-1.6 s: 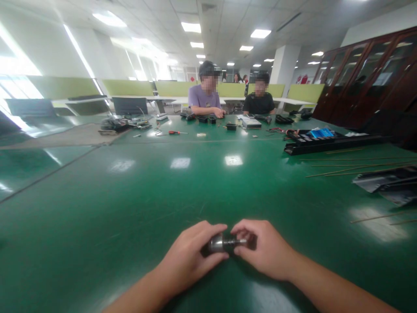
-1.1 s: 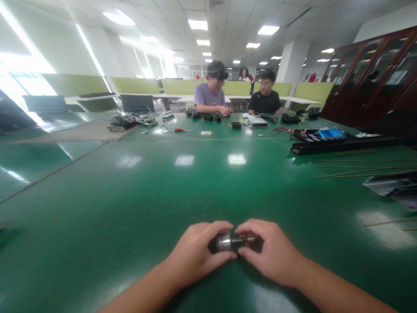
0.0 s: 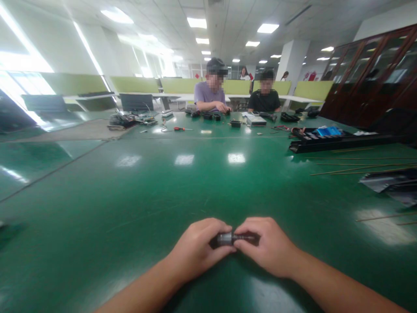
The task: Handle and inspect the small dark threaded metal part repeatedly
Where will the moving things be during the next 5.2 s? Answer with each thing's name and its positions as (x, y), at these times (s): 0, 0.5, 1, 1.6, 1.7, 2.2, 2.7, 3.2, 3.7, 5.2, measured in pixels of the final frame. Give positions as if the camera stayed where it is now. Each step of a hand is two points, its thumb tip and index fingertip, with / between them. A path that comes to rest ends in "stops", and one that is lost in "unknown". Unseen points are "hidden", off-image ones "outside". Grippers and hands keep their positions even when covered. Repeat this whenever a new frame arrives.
left hand: (232, 249)/(232, 235) (231, 247)/(232, 235) (231, 246)/(231, 234) (231, 247)/(231, 234) (231, 247)/(231, 234) (230, 247)/(231, 234) (231, 247)/(231, 234) (230, 246)/(231, 234) (229, 245)/(230, 233) (225, 241)/(227, 231)

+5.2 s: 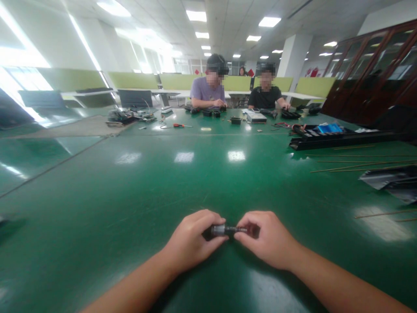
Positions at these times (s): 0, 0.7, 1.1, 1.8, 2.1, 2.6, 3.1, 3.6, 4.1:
dark threaded metal part: (225, 230) (224, 229) (224, 228) (223, 227) (222, 227) (221, 226) stops
left hand: (223, 236)/(225, 226) (222, 234)/(224, 224) (222, 234)/(224, 224) (222, 233)/(223, 222) (220, 232)/(222, 222) (220, 232)/(221, 221) (218, 232)/(220, 221) stops

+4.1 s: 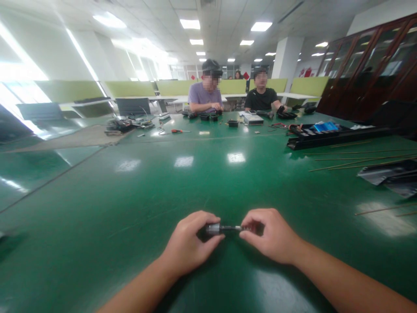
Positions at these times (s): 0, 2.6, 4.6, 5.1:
dark threaded metal part: (222, 229) (237, 248) hidden hidden
left hand: (220, 235)/(220, 224) (218, 252)/(229, 231) unknown
right hand: (243, 234)/(244, 235) (236, 259)/(233, 253) (242, 271)/(230, 254) (242, 274)/(230, 254)

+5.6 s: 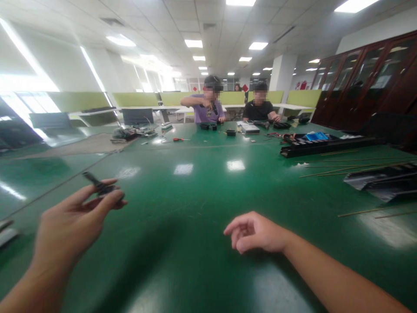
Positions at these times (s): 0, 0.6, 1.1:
dark threaded metal part: hidden (212, 230) (220, 233)
right hand: (236, 252)/(226, 236) (239, 236)/(225, 216) (236, 243)/(226, 227)

